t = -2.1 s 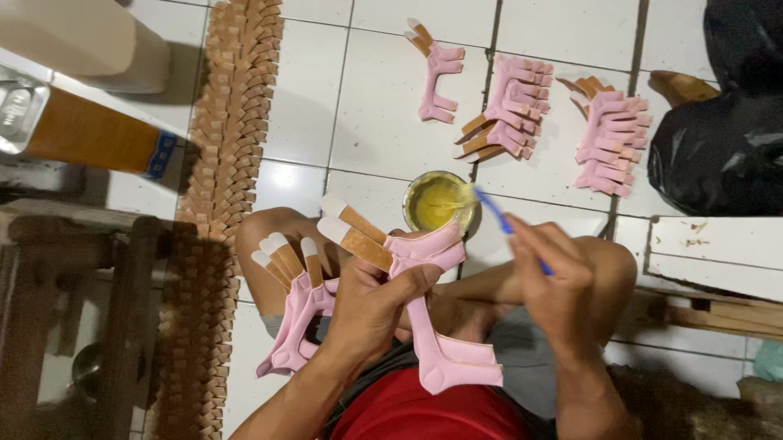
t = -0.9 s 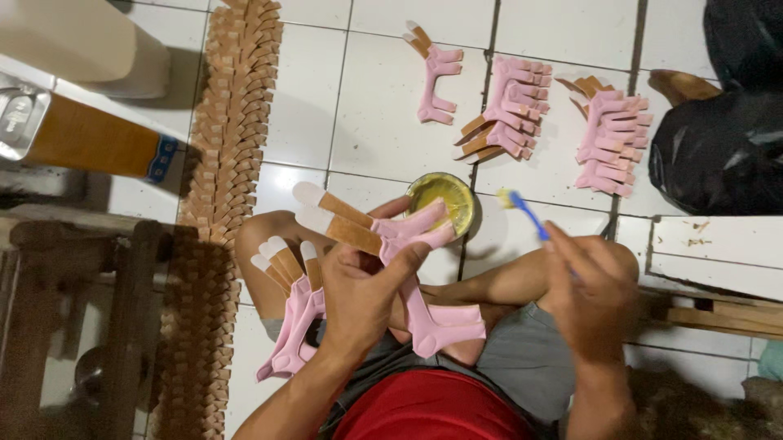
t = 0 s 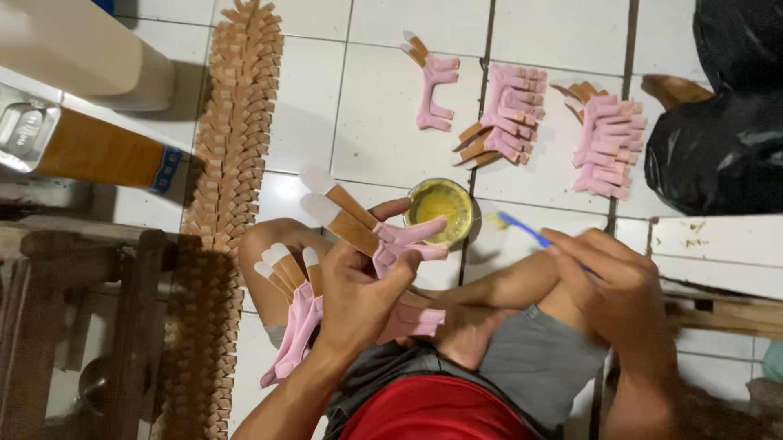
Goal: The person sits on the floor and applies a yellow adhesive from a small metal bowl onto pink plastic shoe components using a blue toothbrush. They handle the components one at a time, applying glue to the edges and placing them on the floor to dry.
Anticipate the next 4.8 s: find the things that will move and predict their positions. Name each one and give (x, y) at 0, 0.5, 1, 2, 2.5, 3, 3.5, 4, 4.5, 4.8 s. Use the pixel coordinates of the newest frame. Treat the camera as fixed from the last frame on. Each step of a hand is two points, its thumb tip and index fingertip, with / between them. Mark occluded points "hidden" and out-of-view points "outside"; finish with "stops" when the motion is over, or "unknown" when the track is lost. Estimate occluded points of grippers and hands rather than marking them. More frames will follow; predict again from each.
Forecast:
blue toothbrush: (540, 240) (522, 266) (508, 256) (508, 270) (511, 263) (584, 226) (590, 239) (540, 232) (601, 246) (603, 247)
pair of pink sandal uppers with brown straps: (396, 274) (429, 251) (383, 232) (375, 236) (370, 232) (378, 213) (397, 169) (410, 176) (417, 123) (420, 120)
left hand: (413, 248)/(407, 201) (430, 238)/(434, 227) (431, 266)/(439, 238) (440, 263)/(443, 225) (433, 259)/(438, 221) (416, 236)/(424, 217) (412, 209)/(414, 188) (412, 224)/(416, 204) (414, 149)/(416, 145) (414, 149)/(415, 143)
right hand: (557, 257)/(550, 234) (484, 276)/(489, 267) (515, 273)/(508, 246) (520, 281)/(514, 260) (521, 281)/(514, 255) (592, 242)/(593, 221) (594, 252)/(593, 240) (548, 245)/(548, 224) (603, 261)/(605, 254) (606, 259)/(608, 252)

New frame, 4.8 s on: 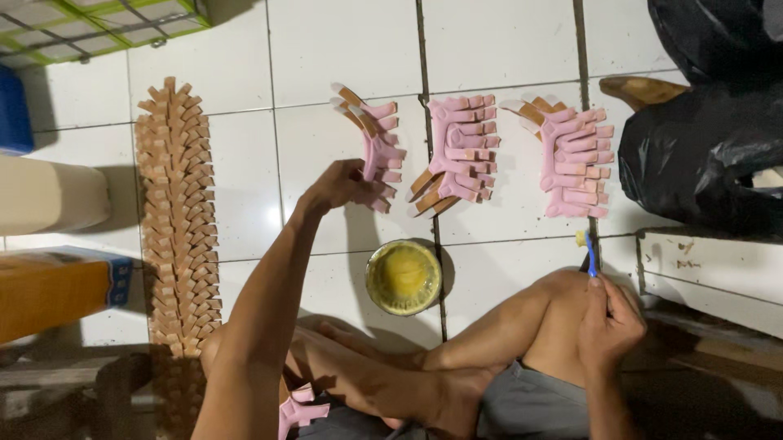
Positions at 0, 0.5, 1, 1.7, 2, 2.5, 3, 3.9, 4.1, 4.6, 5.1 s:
blue toothbrush: (592, 266) (590, 266) (590, 266) (590, 251) (532, 241) (431, 294) (424, 348) (438, 265) (436, 256) (572, 296) (478, 338)
pair of pink sandal uppers with brown straps: hidden hidden hidden outside (292, 429) outside (321, 402) (304, 428) outside outside outside
left hand: (378, 189)/(379, 181) (372, 170)/(353, 164) (371, 161)/(371, 163) (294, 345)/(276, 319) (302, 422)/(288, 410) outside/(295, 408) (340, 367)/(328, 346) (302, 367)/(310, 328) (297, 383)/(301, 340) (364, 364)/(367, 327) (389, 379)/(397, 341)
right hand: (597, 280)/(599, 271) (594, 280)/(596, 272) (594, 278)/(592, 272) (594, 267)/(594, 256) (539, 257)/(537, 244) (439, 308)/(423, 297) (396, 360)/(400, 353) (446, 274)/(440, 258) (443, 263)/(444, 260) (585, 311)/(572, 306) (488, 350)/(477, 325)

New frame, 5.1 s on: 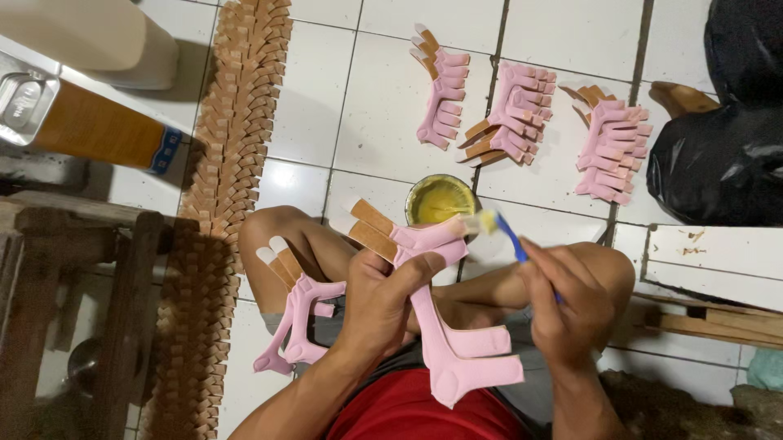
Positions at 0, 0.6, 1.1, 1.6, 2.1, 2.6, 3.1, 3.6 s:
blue toothbrush: (519, 251) (512, 265) (514, 265) (506, 254) (545, 249) (497, 258) (467, 218) (571, 258)
pair of pink sandal uppers with brown straps: (426, 306) (426, 294) (417, 288) (424, 283) (423, 277) (410, 255) (310, 251) (393, 240)
left hand: (435, 264)/(446, 237) (430, 253)/(428, 204) (428, 233)/(423, 199) (431, 229)/(415, 193) (418, 220)/(404, 189) (444, 280)/(446, 279) (361, 262)/(358, 241) (437, 269)/(439, 237)
right hand: (524, 264)/(522, 238) (524, 279)/(519, 255) (525, 275)/(522, 251) (517, 268)/(513, 243) (538, 266)/(532, 244) (474, 262)/(472, 252) (477, 228)/(474, 222) (582, 270)/(582, 255)

